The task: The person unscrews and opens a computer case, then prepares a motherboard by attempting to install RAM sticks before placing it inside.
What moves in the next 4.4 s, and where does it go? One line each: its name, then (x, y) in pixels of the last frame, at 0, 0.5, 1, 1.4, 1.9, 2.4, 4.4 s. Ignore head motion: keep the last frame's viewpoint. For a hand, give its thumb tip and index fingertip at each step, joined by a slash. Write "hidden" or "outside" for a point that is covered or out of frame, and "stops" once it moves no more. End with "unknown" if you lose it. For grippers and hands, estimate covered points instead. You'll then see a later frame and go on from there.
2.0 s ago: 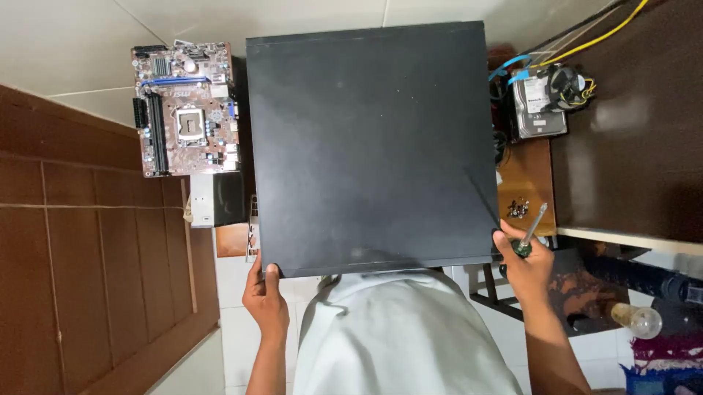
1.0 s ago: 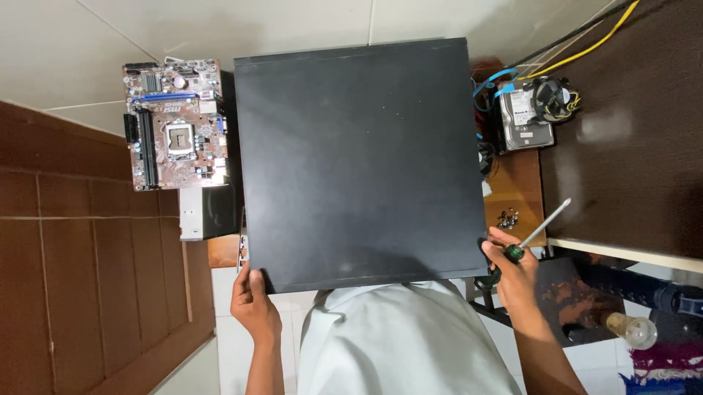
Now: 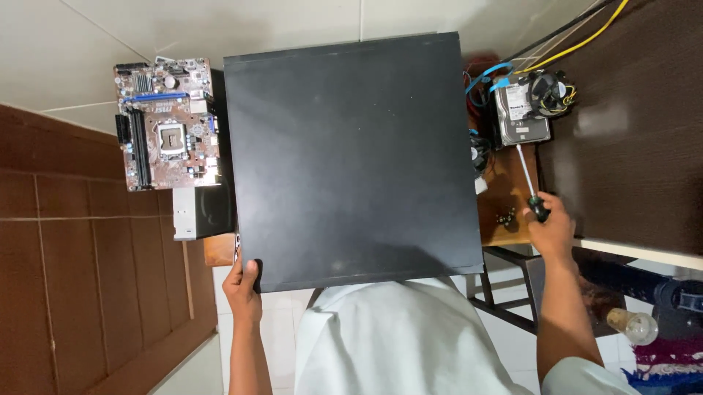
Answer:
black computer case: (351, 162) (351, 164) (353, 163) (355, 163) (354, 163) (359, 175) (342, 78)
green-handled screwdriver: (533, 195) (486, 178) (482, 175) (491, 175) (494, 188) stops
left hand: (253, 260)/(252, 242) (253, 262)/(252, 242) (253, 261)/(252, 241) (254, 261)/(255, 244) (286, 295)/(266, 268) (278, 303)/(269, 304) (93, 18)/(103, 47)
right hand: (529, 211)/(538, 195) (496, 193)/(494, 188) (492, 204)/(502, 181) (495, 190)/(499, 180) (505, 263)/(501, 211) (455, 289)/(478, 250) outside

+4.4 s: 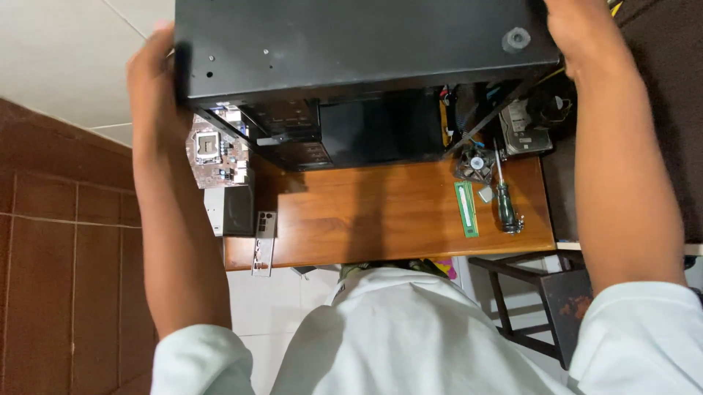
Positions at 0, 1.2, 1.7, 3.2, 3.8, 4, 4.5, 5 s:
black computer case: (368, 71) (392, 170) (392, 176) (362, 148) (364, 144) (362, 152) (365, 169) (369, 175)
left hand: (181, 25)/(185, 47) (212, 247)/(213, 256) (207, 264)/(204, 257) (201, 103)/(213, 89) (201, 97)/(221, 92) (219, 100)/(238, 114) (257, 117)/(241, 110) (271, 122)/(261, 109)
right hand: outside (538, 232)/(545, 211) (540, 242)/(550, 227) (489, 159)/(480, 143) (511, 148)/(501, 143) (506, 150)/(503, 143) (476, 165)/(483, 142) (473, 163)/(477, 143)

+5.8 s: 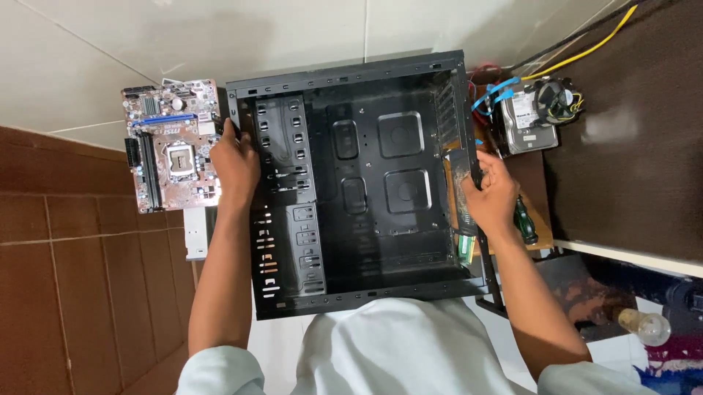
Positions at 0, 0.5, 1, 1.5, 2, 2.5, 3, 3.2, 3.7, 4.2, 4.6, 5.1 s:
light blue SATA cable: (493, 91) (481, 101) (491, 78) (508, 93) (513, 79) (492, 98) stops
left hand: (249, 142)/(234, 123) (241, 146)/(226, 124) (240, 147)/(225, 127) (246, 149)/(234, 132) (291, 195)/(283, 172) (278, 286)/(249, 269) (274, 280)/(249, 261) (276, 267)/(245, 248) (282, 265)/(251, 243) (280, 265)/(254, 262) (127, 229)/(104, 222) (160, 174)/(158, 171)
right hand: (469, 179)/(475, 156) (488, 85)/(477, 78) (451, 73)/(453, 58) (466, 71)/(468, 74) (459, 120)/(464, 102) (476, 171)/(485, 147) (462, 176)/(475, 154) (465, 162)/(475, 139) (468, 192)/(479, 169) stops

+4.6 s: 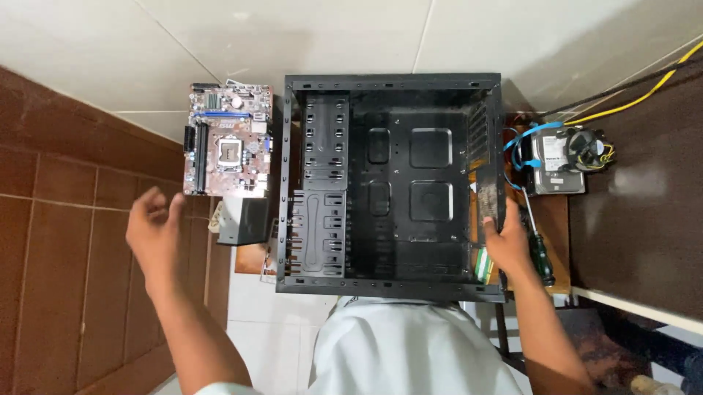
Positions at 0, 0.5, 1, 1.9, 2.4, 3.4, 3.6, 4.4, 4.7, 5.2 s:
brown MSI motherboard: (228, 140) (229, 144) (196, 128) (400, 221) (400, 215) (400, 212) (400, 212) (411, 206) stops
silver coin cell battery: (237, 102) (237, 102) (196, 86) (416, 178) (407, 172) (410, 172) (410, 171) (423, 172) (420, 176) (416, 179)
left hand: (178, 201)/(159, 192) (210, 160)/(207, 157) (192, 157)/(182, 157) (380, 228)/(374, 196) (382, 219)/(365, 188) (386, 219)/(365, 189) (387, 219)/(366, 189) (395, 176)/(394, 141) (408, 177)/(405, 148) (408, 179)/(402, 151)
right hand: (487, 218)/(506, 198) (487, 219)/(507, 201) (485, 220)/(506, 200) (432, 230)/(444, 204) (436, 232)/(444, 213) (442, 230)/(450, 214) (437, 226)/(446, 210) (443, 227)/(445, 212) (439, 230)/(439, 219) (435, 228)/(436, 229)

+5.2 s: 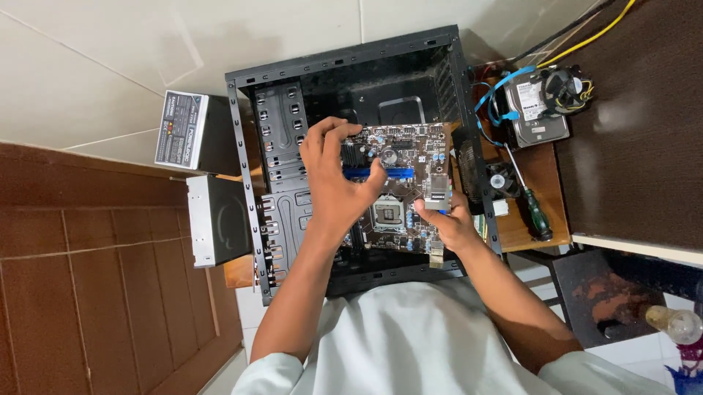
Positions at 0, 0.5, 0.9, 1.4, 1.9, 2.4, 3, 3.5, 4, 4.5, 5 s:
brown MSI motherboard: (389, 191) (388, 192) (385, 191) (387, 192) (385, 192) (378, 195) (401, 177) (405, 171) stops
silver coin cell battery: (389, 158) (388, 159) (385, 157) (392, 147) (391, 152) hidden hidden hidden hidden (237, 269) (237, 269)
left hand: (374, 163)/(360, 133) (374, 164)/(358, 135) (373, 165)/(355, 136) (384, 157)/(370, 131) (390, 156)/(387, 150) (378, 165)/(377, 162) (216, 242)/(201, 232) (262, 270)/(258, 271) (241, 263)/(235, 264) (270, 275)/(260, 270) (226, 290)/(222, 286)
right hand: (421, 206)/(422, 206) (416, 204)/(429, 215) (414, 205)/(424, 215) (418, 201)/(422, 191) (419, 203)/(424, 201) (410, 204)/(414, 203) (433, 188)/(443, 177) (443, 196)/(455, 187) (442, 196)/(454, 187) (446, 198)/(455, 185) (437, 186)/(463, 184)

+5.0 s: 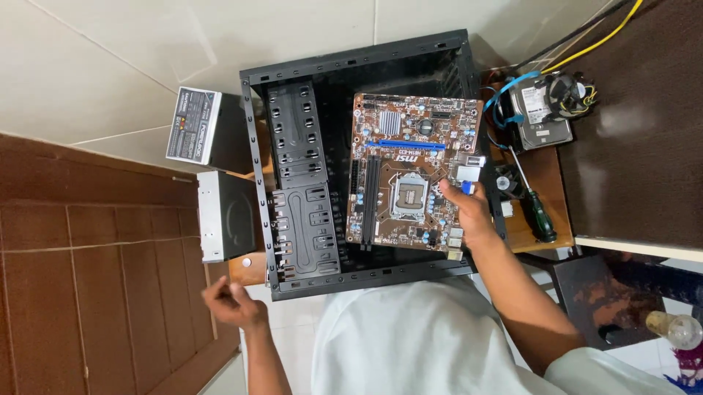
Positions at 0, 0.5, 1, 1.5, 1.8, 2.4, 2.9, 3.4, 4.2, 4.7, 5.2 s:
brown MSI motherboard: (413, 173) (393, 192) (405, 183) (401, 181) (398, 183) (395, 184) (397, 184) (403, 178) (404, 174) stops
left hand: (233, 285)/(228, 281) (356, 176)/(310, 135) (362, 163)/(340, 123) (365, 169)/(341, 132) (362, 180)/(340, 148) (376, 191)/(350, 174) (379, 190)/(345, 170) (378, 198)/(341, 165) (387, 219)/(393, 211) (391, 246)/(395, 246) (384, 243)/(370, 205)
right hand: (444, 184)/(468, 184) (434, 198)/(437, 175) (451, 195)/(453, 181) (446, 198)/(452, 193) (446, 201)/(449, 186) (432, 197)/(438, 178) (442, 191)/(452, 189) (443, 190)/(453, 186) (446, 187)/(453, 175) stops

